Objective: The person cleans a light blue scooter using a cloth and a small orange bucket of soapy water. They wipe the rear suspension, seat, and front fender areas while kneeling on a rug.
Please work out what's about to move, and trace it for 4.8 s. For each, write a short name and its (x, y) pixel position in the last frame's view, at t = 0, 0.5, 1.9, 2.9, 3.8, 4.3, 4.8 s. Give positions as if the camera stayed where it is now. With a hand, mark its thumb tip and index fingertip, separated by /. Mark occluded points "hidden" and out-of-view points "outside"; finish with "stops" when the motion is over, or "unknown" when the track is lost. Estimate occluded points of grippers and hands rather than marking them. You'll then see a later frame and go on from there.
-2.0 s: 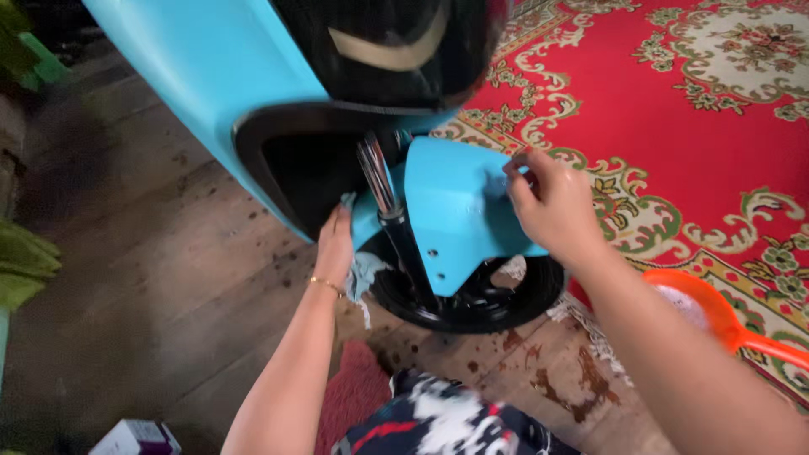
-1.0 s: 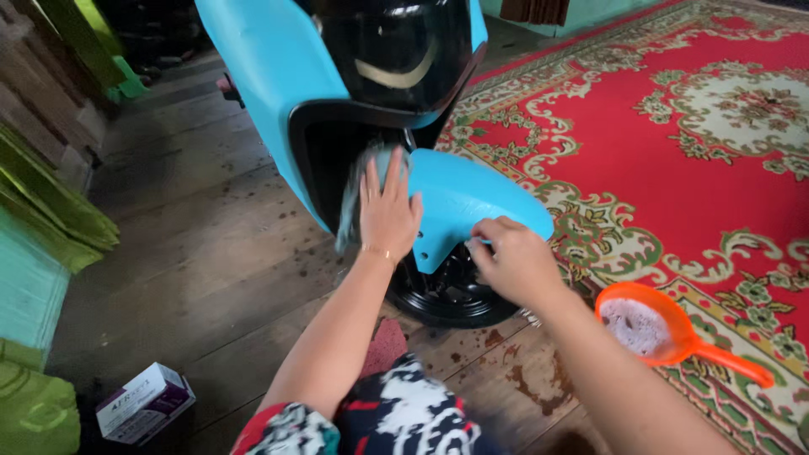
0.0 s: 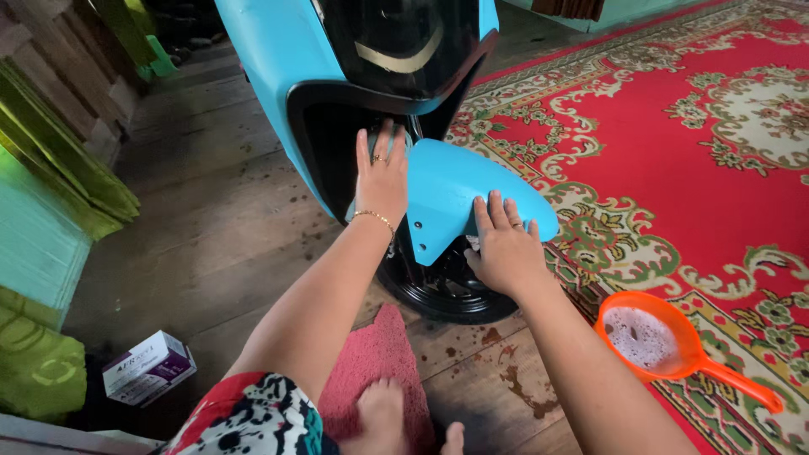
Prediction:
blue-grey cleaning cloth: (383, 148) (392, 151) (389, 175) (399, 202) (401, 205) (362, 199) (442, 168)
left hand: (399, 177)/(394, 157) (402, 176)/(403, 159) (403, 203)/(405, 175) (408, 186)/(391, 177) (412, 184)/(404, 169) (356, 202)/(352, 188) (368, 142)/(374, 136)
right hand: (470, 256)/(481, 198) (475, 262)/(484, 196) (480, 241)/(500, 175) (433, 207)/(447, 160) (428, 219)/(430, 165) (407, 233)/(409, 215) (397, 166)/(416, 139)

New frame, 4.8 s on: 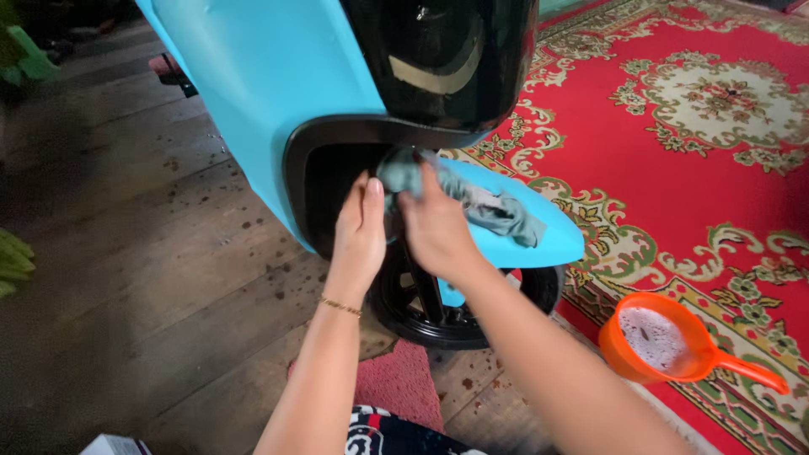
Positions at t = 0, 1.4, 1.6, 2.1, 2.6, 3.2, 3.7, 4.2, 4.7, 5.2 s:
blue-grey cleaning cloth: (461, 200) (570, 229) (533, 197) (526, 180) (553, 222) (572, 275) (561, 255) (560, 272) (524, 314) (535, 280)
left hand: (374, 180)/(373, 167) (406, 178)/(392, 188) (406, 184)/(392, 195) (411, 187)/(398, 196) (413, 190)/(394, 197) (513, 244)/(503, 213) (528, 251)/(518, 199) (522, 258)/(518, 200) (524, 258)/(519, 200) (464, 282)/(447, 266)
right hand: (408, 202)/(423, 166) (553, 241)/(567, 219) (468, 230)/(472, 197) (514, 174)/(510, 174) (501, 249)/(514, 216) (563, 300)/(577, 275) (511, 266)/(508, 249) (524, 261)/(533, 235) (508, 320)/(545, 306) (481, 275)/(472, 257)

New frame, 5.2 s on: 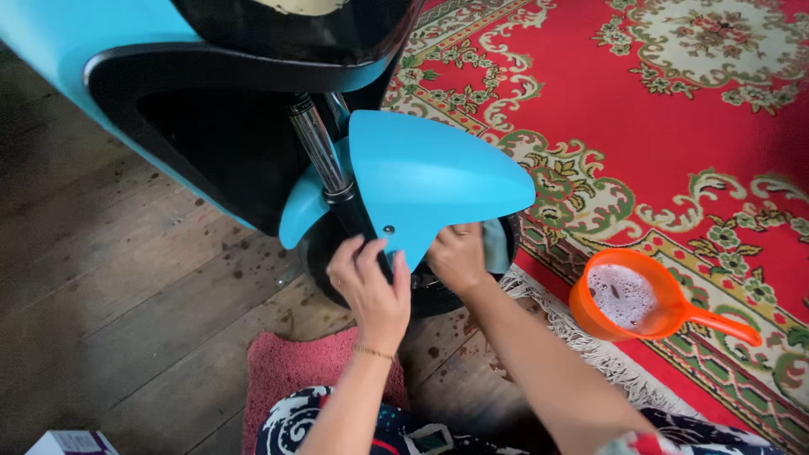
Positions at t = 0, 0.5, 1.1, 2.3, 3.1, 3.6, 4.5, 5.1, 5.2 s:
blue-grey cleaning cloth: (490, 246) (461, 276) (473, 272) (480, 262) (453, 292) (438, 269) (480, 234) (498, 238) (505, 215)
left hand: (402, 255)/(379, 239) (399, 265)/(349, 236) (401, 267)/(349, 237) (402, 263)/(342, 232) (399, 265)/(340, 231) stops
right hand: (434, 244)/(423, 225) (465, 296)/(444, 276) (458, 293)/(459, 264) (483, 300)/(475, 283) (462, 306)/(458, 286) (447, 288)/(440, 272) (429, 241)/(429, 233) (493, 271)/(479, 249) (493, 247)/(481, 237)

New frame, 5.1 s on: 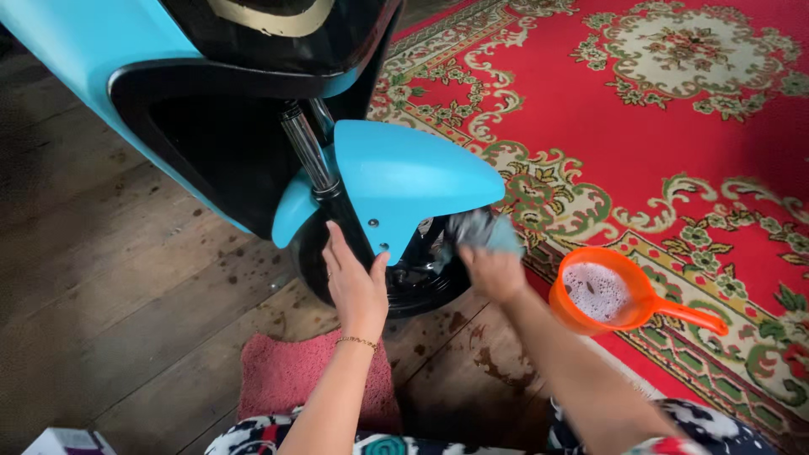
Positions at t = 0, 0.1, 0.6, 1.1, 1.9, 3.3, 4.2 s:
blue-grey cleaning cloth: (480, 235) (487, 213) (447, 309) (322, 265) (309, 266) (326, 243) (334, 298)
left hand: (387, 253)/(327, 222) (387, 251)/(327, 220) (370, 252)/(330, 222) (356, 267)/(330, 229) (320, 286)/(305, 258) (331, 251)/(319, 237) (321, 281)/(329, 302)
right hand: (476, 266)/(464, 246) (475, 243)/(465, 234) (444, 334)/(437, 318) (349, 315)/(344, 289) (307, 266)/(297, 250) (374, 317)/(375, 268) (399, 324)/(396, 307)

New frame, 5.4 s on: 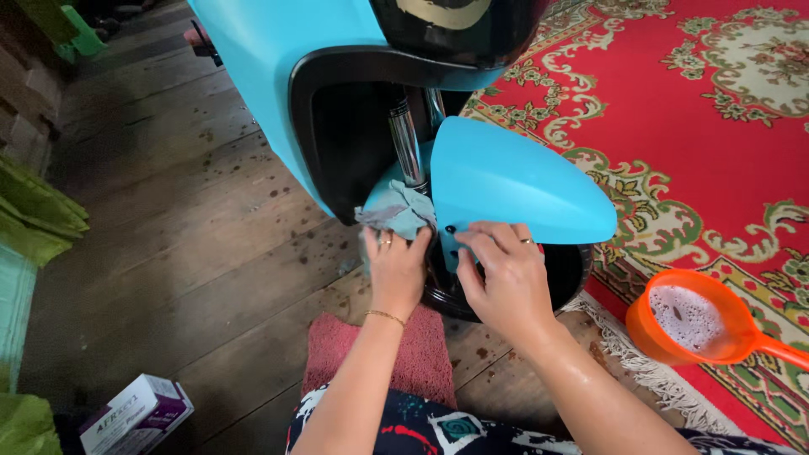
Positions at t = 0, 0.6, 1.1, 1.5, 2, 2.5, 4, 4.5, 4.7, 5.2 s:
blue-grey cleaning cloth: (396, 212) (412, 161) (405, 165) (394, 176) (403, 199) (394, 183) (388, 150) (415, 258) (431, 276) (509, 207)
left hand: (416, 246)/(425, 227) (432, 153)/(385, 138) (423, 172)/(393, 138) (425, 162)/(391, 154) (425, 180)/(408, 150) (426, 170)/(394, 147) (428, 173)/(419, 127) (429, 285)/(437, 262) (438, 272)/(430, 254) (458, 285)/(446, 250)
right hand: (466, 253)/(461, 240) (452, 226)/(448, 210) (462, 223)/(458, 209) (459, 222)/(455, 207) (467, 230)/(457, 182) (475, 236)/(459, 181) (469, 243)/(457, 179) (475, 255)/(469, 206) (478, 267)/(477, 251) (546, 184)/(557, 155)

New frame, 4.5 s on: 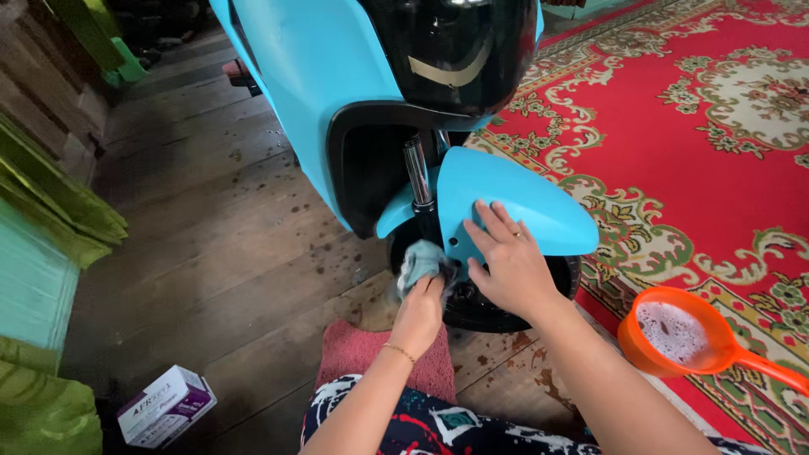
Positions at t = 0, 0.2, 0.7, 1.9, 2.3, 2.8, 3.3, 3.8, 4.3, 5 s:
blue-grey cleaning cloth: (423, 267) (436, 280) (503, 222) (490, 197) (540, 235) (494, 188) (553, 231) (569, 233) (449, 179) (493, 226)
left hand: (435, 291)/(442, 271) (442, 277)/(436, 262) (458, 285)/(449, 257) (461, 253)/(456, 244) (469, 252)/(455, 244) (456, 228)/(426, 169) (461, 228)/(424, 171) (454, 219)/(418, 171) (431, 207)/(411, 167) (388, 236)/(386, 226)
right hand: (474, 263)/(470, 222) (477, 273)/(476, 260) (532, 204)/(542, 181) (449, 212)/(450, 181) (532, 162)/(531, 167) (456, 198)/(454, 175) (542, 167)/(536, 174) (602, 169)/(590, 186) (512, 85)/(499, 69) (502, 203)/(506, 177)

